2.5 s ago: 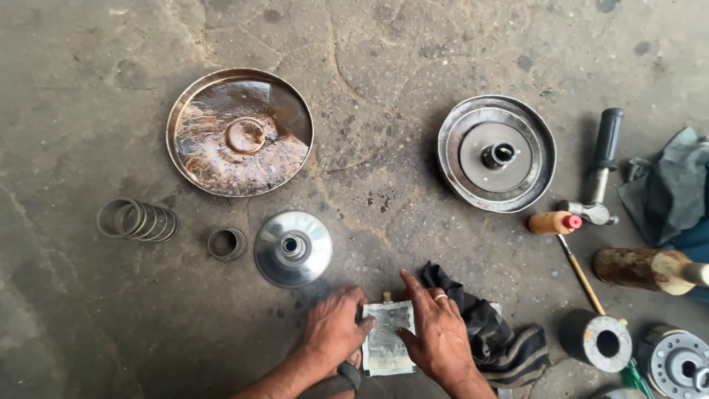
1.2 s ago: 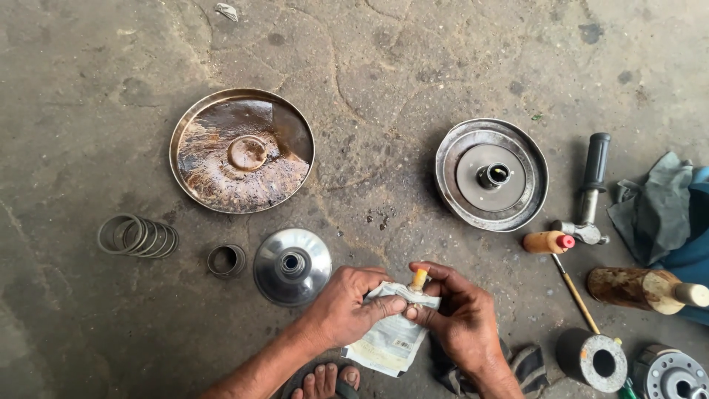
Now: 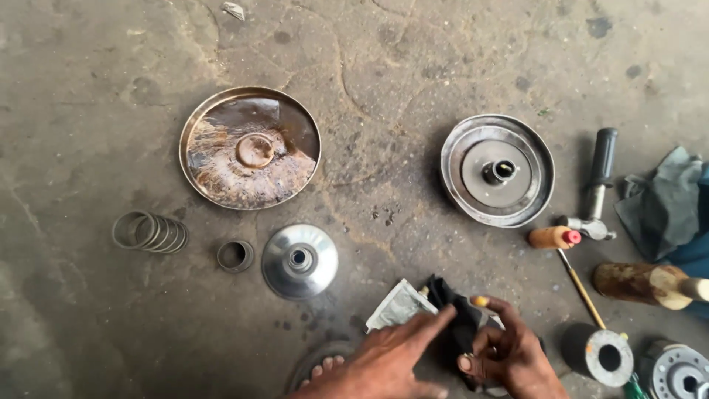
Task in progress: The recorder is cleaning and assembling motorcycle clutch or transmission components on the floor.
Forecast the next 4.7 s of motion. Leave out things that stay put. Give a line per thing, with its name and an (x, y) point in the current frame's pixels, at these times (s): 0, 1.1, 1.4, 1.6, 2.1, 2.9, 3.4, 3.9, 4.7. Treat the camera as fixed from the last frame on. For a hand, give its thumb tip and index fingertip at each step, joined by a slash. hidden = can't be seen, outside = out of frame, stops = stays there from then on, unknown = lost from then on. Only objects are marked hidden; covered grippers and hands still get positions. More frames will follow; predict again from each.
steel pulley half with long shaft: (299, 260) (299, 260) (296, 258) (329, 250) (389, 175) (393, 219) (380, 242) (386, 259) (350, 271)
left hand: (438, 380)/(432, 321) (297, 324)/(302, 337) (240, 274)/(237, 271) (303, 231)/(295, 219) (401, 189)/(388, 146) (410, 183)/(408, 166) (406, 145)/(413, 209) (409, 172)/(409, 255) (387, 198)/(385, 236)
right hand: (462, 359)/(478, 308) (298, 288)/(310, 208) (306, 266)/(330, 208) (366, 255)/(400, 202) (405, 258)/(415, 191) (407, 248)/(421, 196) (407, 264)/(409, 219) (408, 275)/(417, 218) (409, 295)/(397, 254)

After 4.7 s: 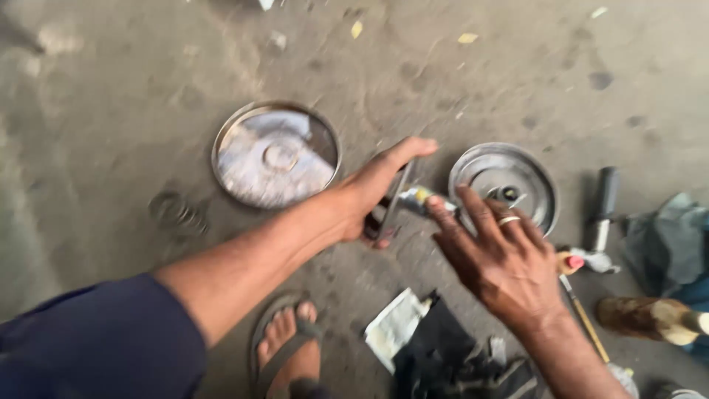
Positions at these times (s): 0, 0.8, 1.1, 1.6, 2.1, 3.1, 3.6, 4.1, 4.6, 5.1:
steel pulley half with long shaft: (399, 197) (395, 207) (416, 193) (415, 209) (416, 201) (430, 212) (424, 197) (417, 201) (415, 207) (418, 227)
left hand: (432, 148)/(425, 194) (408, 152)/(418, 219) (430, 180)/(429, 145) (422, 183)/(425, 166) (431, 179)/(429, 148) (436, 241)/(448, 157) (424, 194)/(438, 161) (422, 207)/(432, 158) (413, 206)/(420, 152) (415, 190)/(429, 207)
right hand: (441, 242)/(435, 199) (429, 234)/(413, 210) (437, 223)/(436, 202) (429, 234)/(431, 203) (459, 235)/(471, 196) (449, 238)/(448, 216) (440, 234)/(446, 200) (439, 244)/(438, 212) (446, 237)/(467, 202) (443, 248)/(442, 218)

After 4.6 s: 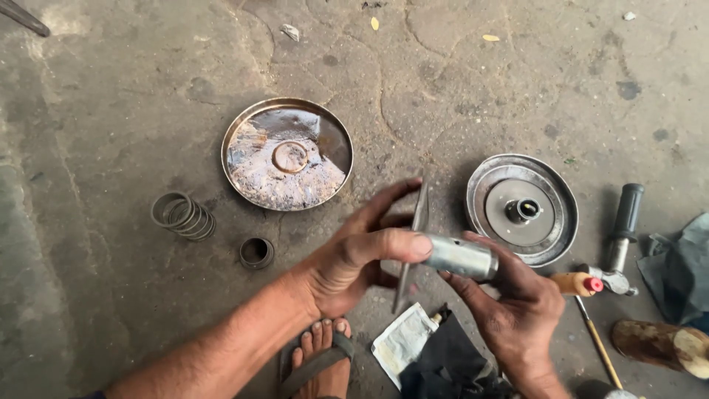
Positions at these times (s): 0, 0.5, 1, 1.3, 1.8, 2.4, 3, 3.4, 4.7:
steel pulley half with long shaft: (417, 246) (419, 266) (403, 233) (392, 218) (420, 234) (374, 195) (365, 196) (379, 200) (396, 189)
black striped rag: (450, 364) (450, 364) (450, 364) (450, 364) (450, 364) (450, 364) (450, 364) (472, 368) (450, 276)
left hand: (420, 262)/(423, 179) (419, 232)/(430, 237) (416, 219)/(394, 185) (396, 194)/(395, 189) (433, 241)/(423, 172) (372, 174)/(377, 178) (356, 170)/(365, 180) (369, 175)/(378, 184) (389, 158)/(396, 169)
right hand: (449, 274)/(474, 235) (444, 285)/(443, 249) (484, 297)/(456, 234) (454, 300)/(471, 250) (437, 259)/(447, 223) (556, 250)/(588, 217) (517, 343)/(497, 277) (518, 393)/(510, 371) (459, 261)/(468, 266)

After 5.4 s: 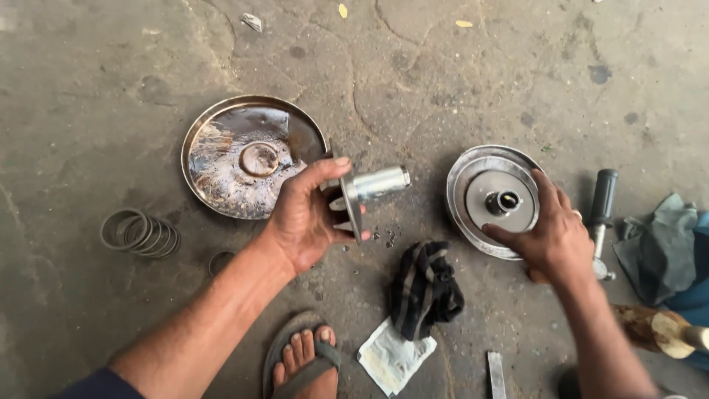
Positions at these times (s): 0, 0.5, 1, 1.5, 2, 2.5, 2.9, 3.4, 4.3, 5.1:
steel pulley half with long shaft: (350, 193) (355, 192) (350, 195) (391, 207) (390, 224) (395, 232) (397, 235) (382, 249) (386, 244) (407, 264)
steel pulley half with slotted hub: (500, 203) (501, 188) (513, 183) (499, 252) (462, 256) (455, 259) (450, 267) (434, 277) (440, 273) (464, 287)
left hand: (342, 158)/(351, 168) (350, 165)/(355, 172) (348, 175)/(350, 155) (395, 222)/(388, 139) (405, 260)/(402, 155) (407, 292)/(417, 168) (390, 310)/(436, 178) (399, 259)/(394, 189) (399, 252)/(393, 187) (414, 342)/(428, 188)
right hand: (485, 229)/(538, 170) (492, 218)/(507, 161) (504, 207)/(522, 155) (548, 221)/(489, 198) (483, 259)/(458, 234) (467, 262)/(448, 243) (457, 270)/(439, 253) (419, 291)/(451, 199) (403, 346)/(447, 184) (435, 350)/(434, 199)

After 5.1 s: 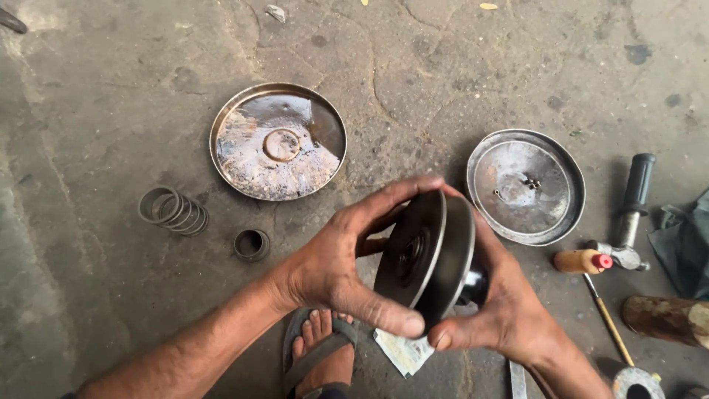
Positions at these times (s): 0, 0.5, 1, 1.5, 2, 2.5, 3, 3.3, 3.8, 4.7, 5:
white grease pouch with spout: (403, 350) (403, 350) (403, 350) (403, 350) (403, 350) (403, 350) (403, 350) (403, 350) (417, 305) (475, 282) (467, 289)
steel pulley half with long shaft: (411, 253) (415, 244) (415, 233) (404, 225) (379, 227) (356, 203) (307, 155) (330, 168) (343, 179) (351, 199) (351, 201)
steel pulley half with slotted hub: (451, 264) (449, 257) (451, 256) (435, 252) (408, 242) (384, 209) (339, 156) (359, 172) (372, 185) (377, 209) (378, 210)
black striped rag: (428, 305) (428, 305) (428, 305) (428, 305) (428, 305) (428, 305) (498, 309) (547, 332) stops
left hand: (413, 328)/(436, 179) (422, 309)/(437, 180) (417, 298)/(434, 177) (400, 297)/(424, 168) (390, 272)/(401, 163) (372, 229)/(373, 142) (312, 164)/(324, 102) (332, 182)/(340, 111) (347, 196)/(355, 121) (353, 226)/(367, 142) (352, 225)/(366, 142)
right hand: (438, 340)/(445, 193) (411, 334)/(462, 185) (412, 327)/(461, 185) (403, 334)/(461, 188) (387, 336)/(420, 253) (452, 275)/(472, 226) (513, 294)/(542, 286) (431, 339)/(473, 318) (411, 316)/(422, 285) (466, 280)/(441, 274) (449, 283)/(440, 279)

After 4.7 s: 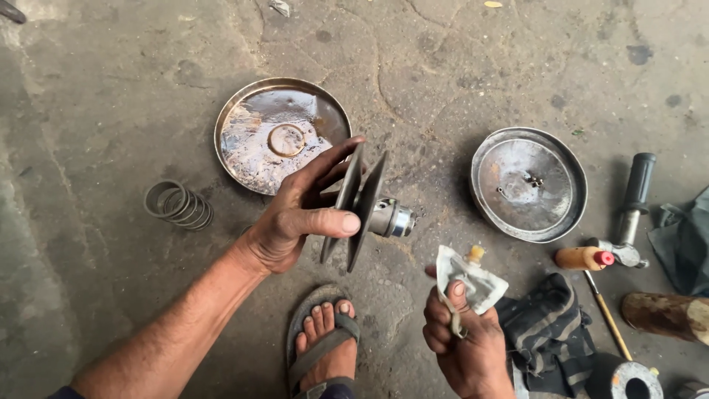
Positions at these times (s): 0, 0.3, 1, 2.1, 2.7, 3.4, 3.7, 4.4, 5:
white grease pouch with spout: (468, 285) (460, 293) (444, 303) (433, 302) (413, 316) (404, 311) stops
steel pulley half with long shaft: (343, 202) (344, 203) (339, 203) (339, 202) (342, 213) (355, 220) (352, 222) (351, 216) (354, 216)
steel pulley half with slotted hub: (370, 212) (370, 212) (366, 211) (364, 211) (368, 223) (380, 232) (376, 238) (377, 228) (380, 229)
left hand: (345, 229)/(360, 143) (344, 227)/(359, 144) (339, 226)/(354, 144) (337, 228)/(355, 142) (344, 242)/(359, 152) (352, 261)/(378, 159) (349, 267)/(378, 163) (353, 258)/(372, 153) (347, 256)/(372, 153)
right hand: (460, 281)/(435, 276) (443, 285)/(433, 280) (460, 281)/(428, 267) (439, 284)/(437, 261) (419, 325)/(421, 270) (432, 299)/(408, 223) (447, 278)/(421, 219) (420, 312)/(396, 227) (446, 297)/(436, 225)

